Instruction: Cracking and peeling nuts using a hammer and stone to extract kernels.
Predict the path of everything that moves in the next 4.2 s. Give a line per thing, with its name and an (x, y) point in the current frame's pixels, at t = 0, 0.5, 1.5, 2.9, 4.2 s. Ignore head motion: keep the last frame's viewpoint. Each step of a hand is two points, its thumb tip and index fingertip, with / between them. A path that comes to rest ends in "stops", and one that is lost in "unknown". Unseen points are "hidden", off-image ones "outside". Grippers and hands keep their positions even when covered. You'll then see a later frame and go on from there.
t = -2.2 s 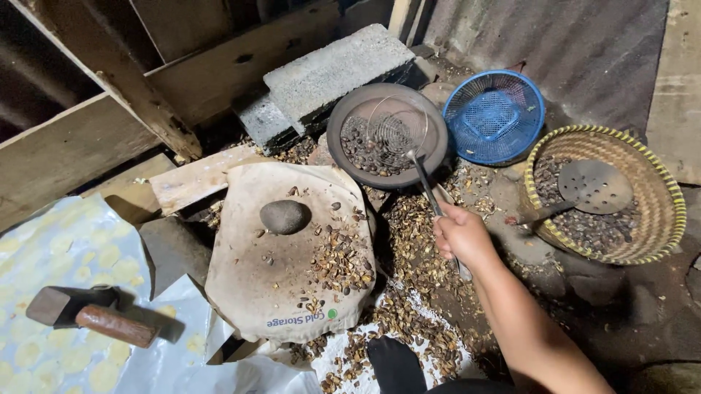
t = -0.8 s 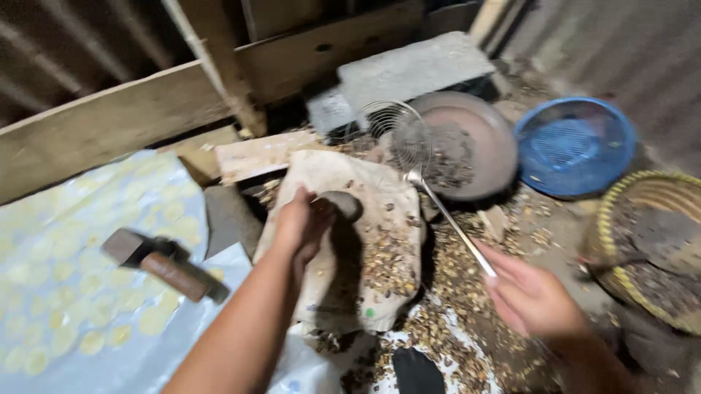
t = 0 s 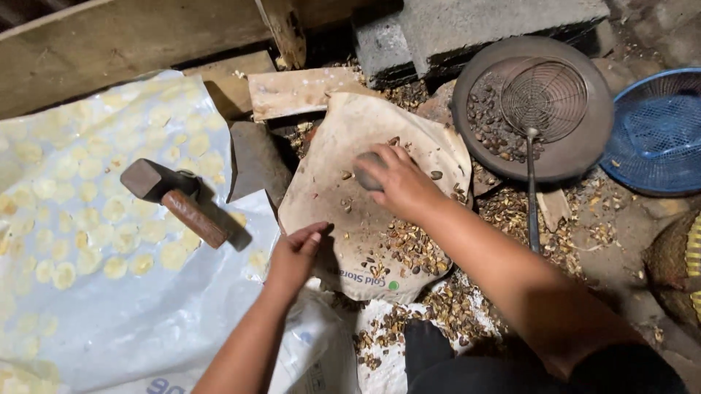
round grey stone: (372, 171) (411, 200) (384, 220) (363, 206) (394, 180)
left hand: (323, 239)/(329, 228) (362, 220)/(359, 209) (360, 220)/(359, 203) (338, 218)/(335, 213) (345, 215)/(338, 208)
right hand: (372, 200)/(358, 165) (401, 216)/(402, 188) (380, 234)/(386, 209) (361, 216)/(363, 187) (386, 191)/(390, 183)

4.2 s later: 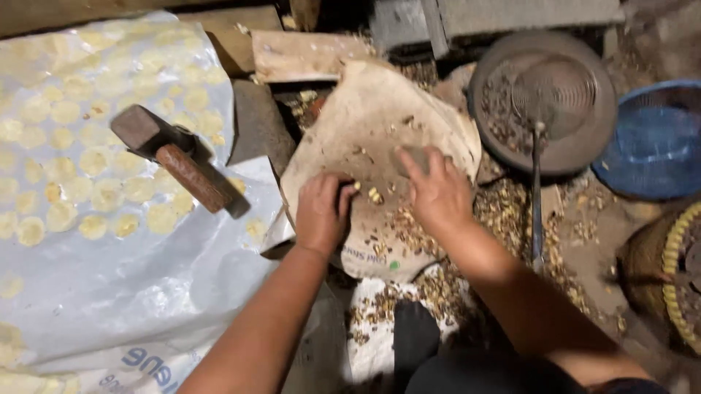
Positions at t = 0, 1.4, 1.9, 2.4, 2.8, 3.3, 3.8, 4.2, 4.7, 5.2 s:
round grey stone: (410, 162) (425, 178) stops
wooden-handled hammer: (166, 153) (166, 153) (166, 153) (166, 153) (166, 153) (166, 153) (181, 151) (116, 235) (19, 262) outside
handful of nuts with pale kernels: (366, 192) (328, 210) (362, 227) (359, 239) (373, 249) hidden hidden hidden hidden hidden
left hand: (358, 193)/(351, 185) (312, 180)/(323, 198) (347, 200)/(370, 198) (360, 206)/(374, 173) (371, 213)/(381, 176) (306, 186)/(331, 186) outside (59, 262)/(62, 255) outside (8, 289)/(13, 274)
right hand: (405, 172)/(407, 164) (387, 194)/(382, 188) (384, 195)/(371, 186) (416, 198)/(401, 186) (428, 223)/(416, 197) (478, 169)/(466, 151) (169, 161)/(200, 152) (132, 243)/(158, 233) (49, 280)/(78, 255) (11, 269)/(45, 250)

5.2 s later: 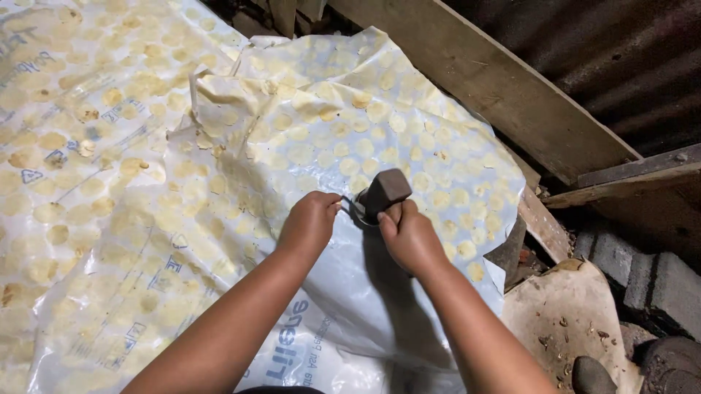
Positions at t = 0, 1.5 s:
wooden-handled hammer: (387, 199) (409, 137)
left hand: (335, 207)/(340, 199) (324, 181)/(324, 179)
right hand: (386, 215)/(398, 217) (391, 166)/(403, 171)

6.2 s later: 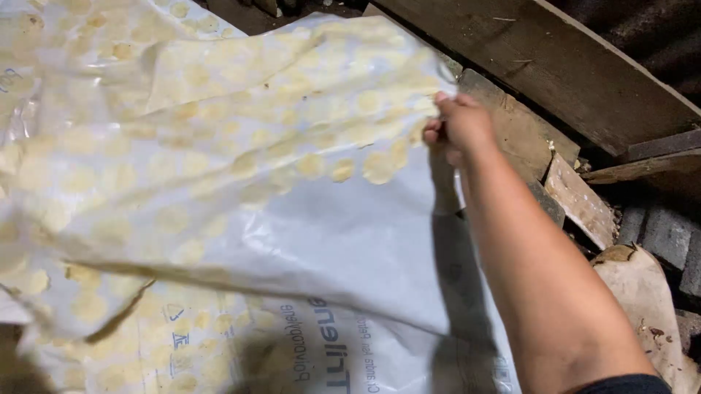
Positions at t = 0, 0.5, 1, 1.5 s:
wooden-handled hammer: hidden hidden (616, 378) (601, 380)
plastic sheet with flattened yellow chips: (296, 202) (367, 198) (354, 201) (356, 209)
right hand: (446, 96)/(446, 95) (673, 161)/(668, 157) (523, 317)/(542, 297) outside

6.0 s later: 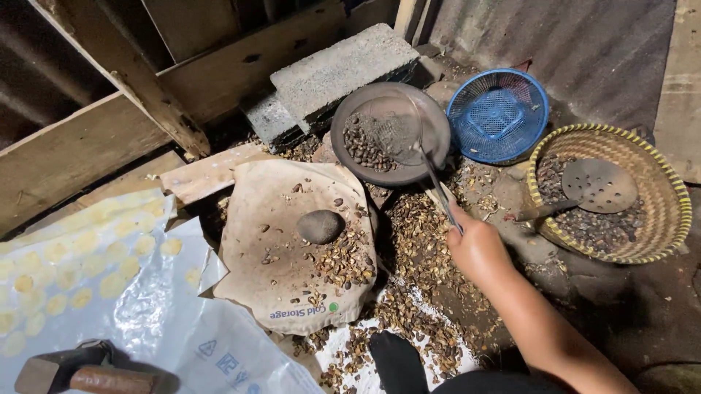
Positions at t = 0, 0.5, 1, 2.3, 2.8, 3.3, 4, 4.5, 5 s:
wire skimmer with metal handle: (417, 147) (404, 161) (393, 154) (386, 147) stops
round grey stone: (320, 227) (320, 227) (320, 227) (304, 229) (303, 237) (293, 245) (285, 251) (279, 248) (266, 263)
handful of nuts with pale kernels: hidden hidden hidden hidden (278, 257) (257, 262) (251, 265) (253, 269) (259, 281)
right hand: (453, 234)/(449, 204) (446, 240)/(442, 217) (441, 226)/(434, 206) (314, 245)/(291, 221) (303, 245)/(299, 223) (286, 252)/(291, 231) (287, 260)/(281, 237) (279, 258)/(277, 235) (271, 273)/(262, 252)

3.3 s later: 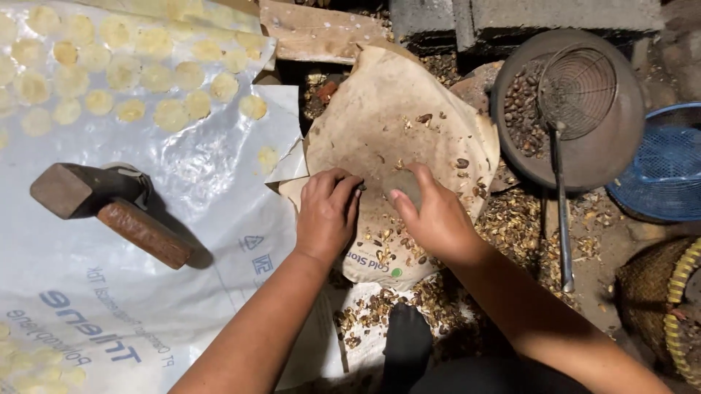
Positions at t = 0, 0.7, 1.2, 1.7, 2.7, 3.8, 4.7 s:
round grey stone: (403, 188) (395, 193) (386, 182) (366, 193) (375, 184) (364, 179) (366, 182)
handful of nuts with pale kernels: (360, 188) (355, 190) (355, 196) (353, 212) (362, 214) (354, 218) (354, 218)
left hand: (361, 190)/(361, 177) (353, 195)/(352, 177) (348, 190)/(347, 179) (345, 198)/(346, 180) (358, 198)/(349, 177) (336, 202)/(337, 186) (337, 197)/(337, 184)
right hand: (395, 194)/(406, 169) (394, 205)/(396, 172) (382, 194)/(389, 164) (367, 208)/(366, 177) (377, 199)/(379, 167) (362, 195)/(370, 164) (366, 195)/(372, 164)

